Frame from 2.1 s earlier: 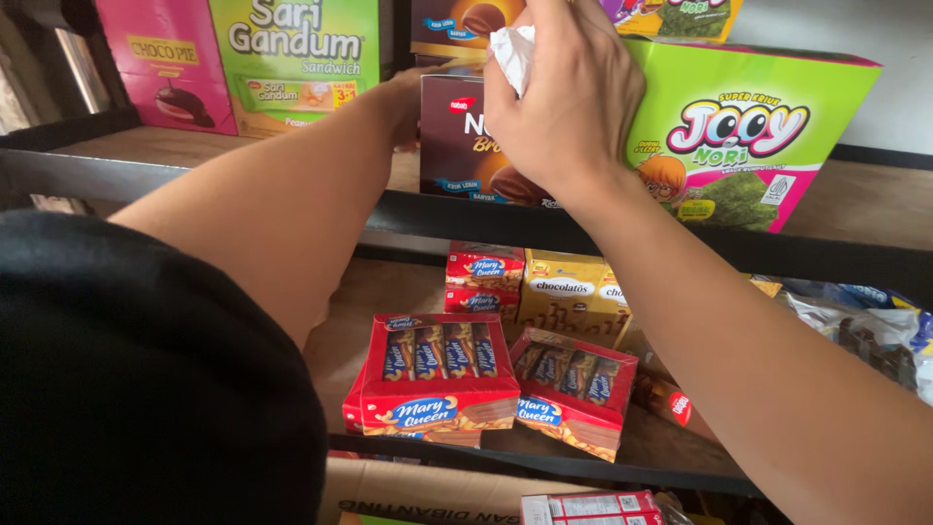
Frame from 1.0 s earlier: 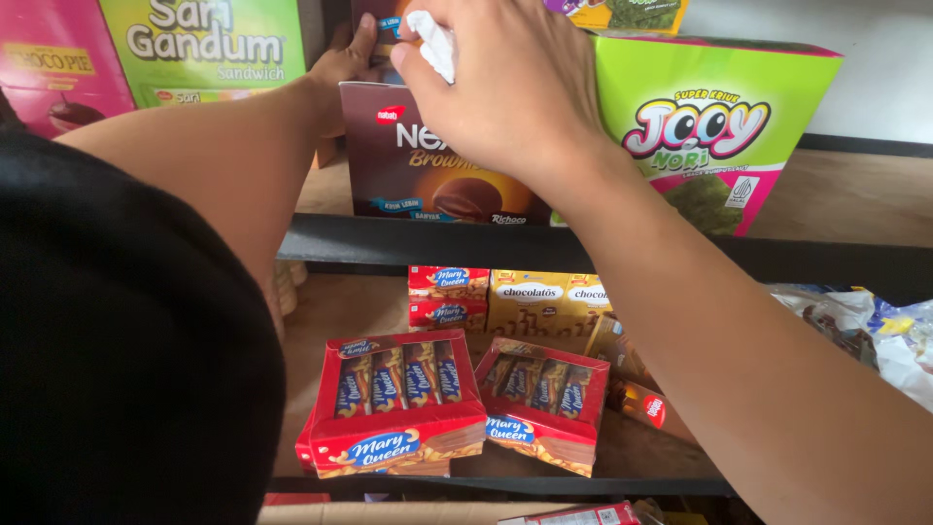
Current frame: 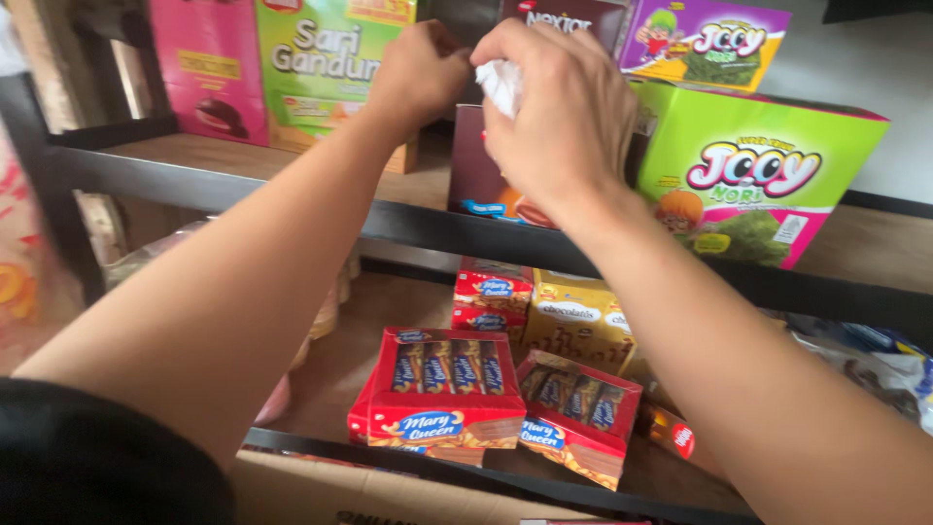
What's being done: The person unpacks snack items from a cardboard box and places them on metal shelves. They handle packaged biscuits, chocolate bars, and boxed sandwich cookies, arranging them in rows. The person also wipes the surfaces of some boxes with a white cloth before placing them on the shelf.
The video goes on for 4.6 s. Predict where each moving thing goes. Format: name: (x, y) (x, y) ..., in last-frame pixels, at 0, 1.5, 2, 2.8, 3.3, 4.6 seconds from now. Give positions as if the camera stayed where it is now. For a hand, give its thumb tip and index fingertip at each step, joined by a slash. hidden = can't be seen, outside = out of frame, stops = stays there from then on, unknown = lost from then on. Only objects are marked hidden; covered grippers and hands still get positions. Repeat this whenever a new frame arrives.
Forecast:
white cloth: (499, 85) (386, 240) (392, 240) (397, 232) (393, 239) (375, 248)
green Sari Gandum box: (335, 70) (373, 88) (375, 104) (342, 69) (361, 70) (408, 114)
left hand: (472, 57)/(454, 55) (384, 153)/(382, 110) (375, 150)/(383, 85) (389, 172)/(365, 136) (402, 158)/(390, 143) (405, 179)/(401, 169)
right hand: (490, 87)/(481, 61) (388, 241)/(366, 204) (397, 242)/(368, 200) (394, 240)/(371, 195) (393, 242)/(370, 199) (374, 240)/(357, 198)

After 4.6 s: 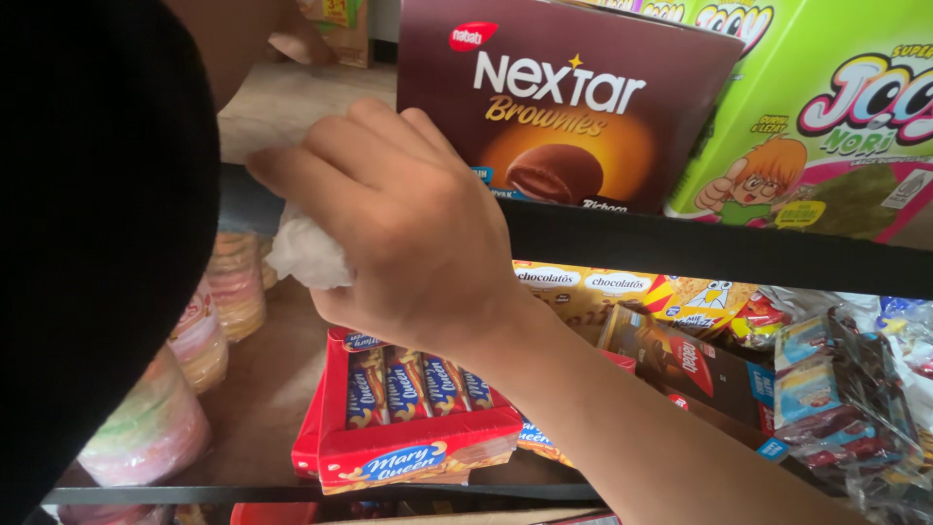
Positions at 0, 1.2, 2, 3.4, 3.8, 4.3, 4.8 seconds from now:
white cloth: (309, 251) (331, 204) (580, 524) outside outside outside outside
green Sari Gandum box: (335, 22) outside stops
left hand: (337, 124)/(330, 109) (260, 98)/(281, 77) outside outside outside outside unknown
right hand: (305, 235)/(264, 170) (334, 206)/(297, 159) outside/(532, 495) outside outside/(593, 516) outside outside

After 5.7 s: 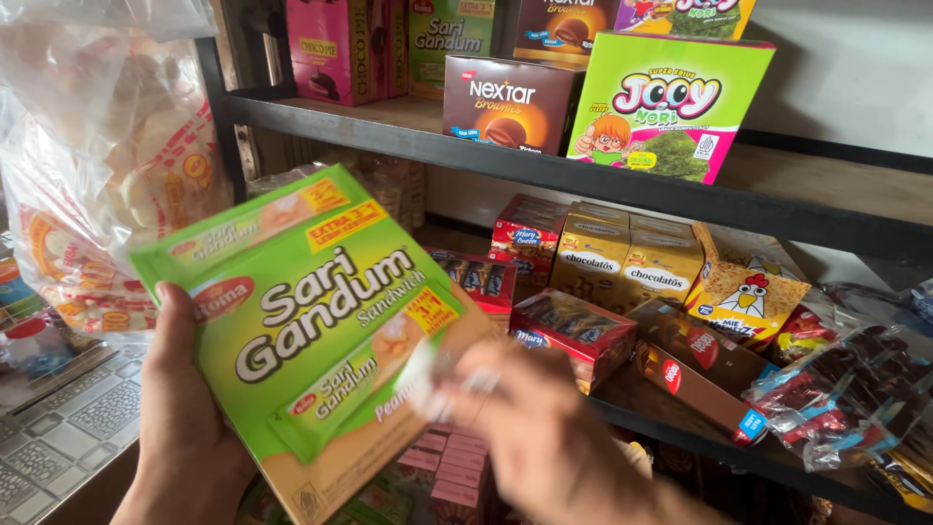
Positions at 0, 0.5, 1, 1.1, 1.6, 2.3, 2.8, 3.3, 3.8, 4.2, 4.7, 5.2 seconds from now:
white cloth: (426, 379) (406, 274) (413, 245) (451, 199) (570, 171) (477, 173) (246, 233) (476, 147) (205, 228) (463, 167) (544, 161) (298, 132)
green Sari Gandum box: (313, 335) (359, 350) (353, 347) (362, 346) (373, 376) (385, 334) (410, 302) (385, 330) (402, 299) (384, 332) (370, 329) (388, 337)
left hand: (172, 294)/(256, 276) (234, 379)/(301, 363) (246, 378)/(314, 362) (250, 380)/(319, 368) (338, 371)/(306, 327) (355, 404)/(292, 313) (366, 343)/(273, 260) (362, 399)/(287, 298) (351, 379)/(278, 302) (357, 393)/(289, 299) (219, 318)/(312, 275) (276, 326)/(332, 302)
right hand: (493, 407)/(437, 386) (451, 339)/(410, 297) (466, 298)/(421, 266) (496, 250)/(459, 219) (572, 191)/(569, 157) (518, 217)/(483, 186) (300, 319)/(281, 249) (494, 182)/(482, 164) (270, 322)/(251, 260) (505, 207)/(485, 186) (577, 162)/(549, 144) (376, 167)/(329, 150)

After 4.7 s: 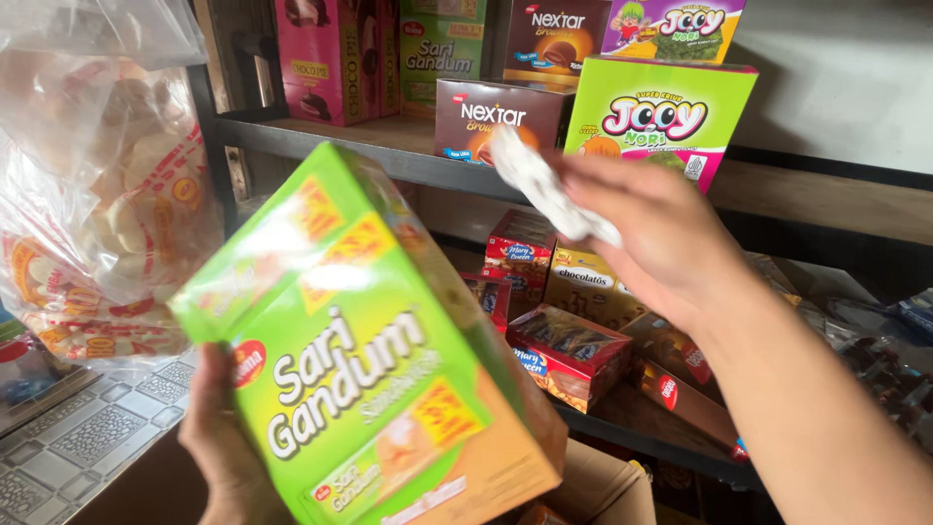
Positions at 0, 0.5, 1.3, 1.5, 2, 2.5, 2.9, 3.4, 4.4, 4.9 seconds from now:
white cloth: (539, 182) (289, 159) (508, 435) (571, 333) (337, 472) (386, 244) (329, 422) (466, 356) (468, 393) hidden
green Sari Gandum box: (364, 357) (383, 361) (343, 351) (344, 351) (399, 346) (425, 382) (426, 376) (413, 392) (415, 393) (430, 402)
left hand: (207, 350)/(304, 301) (267, 352)/(325, 326) (238, 351)/(324, 307) (212, 351)/(289, 308) (264, 307)/(317, 299) (312, 321)/(371, 323) (302, 334)/(365, 339) (309, 325)/(368, 333) (304, 336)/(363, 339) (304, 331)/(368, 343)
right hand: (573, 184)/(544, 165) (370, 192)/(321, 176) (569, 443)/(537, 421) (612, 364)/(576, 336) (380, 504)/(366, 452) (396, 289)/(396, 243) (364, 507)/(350, 443) (495, 431)/(482, 361) (496, 476)/(485, 409) (525, 378)/(500, 400)

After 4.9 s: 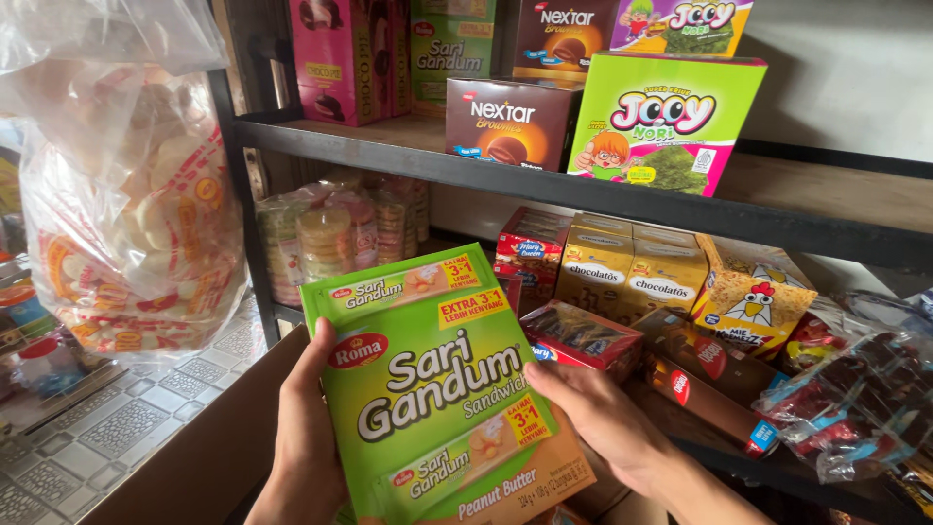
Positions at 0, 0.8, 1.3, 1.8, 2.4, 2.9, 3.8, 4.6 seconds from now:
white cloth: hidden hidden (512, 388) (396, 387) (447, 294) (302, 345) (385, 341) (443, 368)
green Sari Gandum box: (440, 391) (463, 406) (423, 395) (356, 404) (402, 425) (387, 441) (392, 471) (383, 470)
left hand: (321, 322)/(381, 334) (370, 361)/(381, 379) (435, 374)/(411, 414) (362, 368)/(368, 364) (314, 401)/(367, 371) (299, 403)/(370, 379) (307, 440)/(343, 417) (311, 463)/(335, 439)
right hand: (532, 368)/(508, 391) (526, 398)/(503, 392) (461, 453)/(494, 359) (405, 510)/(418, 395) (440, 341)/(443, 317) (339, 428)/(319, 376) (391, 420)/(371, 356) (467, 478)/(438, 418)

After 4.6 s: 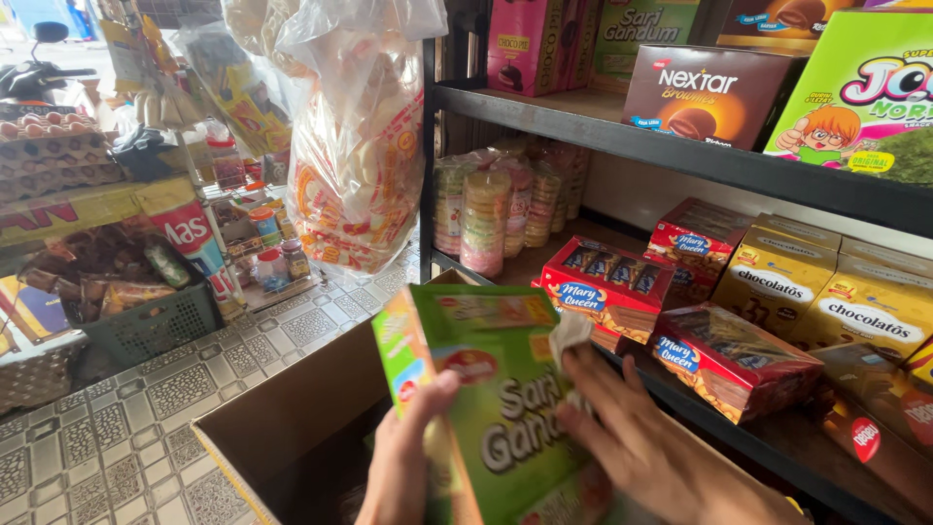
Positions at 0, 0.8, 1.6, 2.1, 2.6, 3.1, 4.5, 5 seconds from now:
white cloth: (569, 335) (552, 283) (486, 284) (539, 262) (437, 298) (611, 225) (652, 321) (513, 291)
green Sari Gandum box: (496, 408) (514, 430) (506, 426) (499, 427) (484, 416) (521, 415) (484, 212) (464, 56)
left hand: (440, 379)/(461, 370) (470, 427)/(478, 394) (507, 443)/(497, 392) (496, 459)/(477, 397) (492, 464)/(471, 395) (490, 465)/(477, 377) (379, 169)/(439, 154) (403, 41)/(408, 32)
right hand: (572, 444)/(554, 380) (550, 363)/(546, 297) (529, 379)/(506, 289) (564, 317)/(544, 277) (518, 359)/(453, 317) (619, 299)/(615, 234) (671, 298)/(658, 280) (548, 244)/(512, 249)

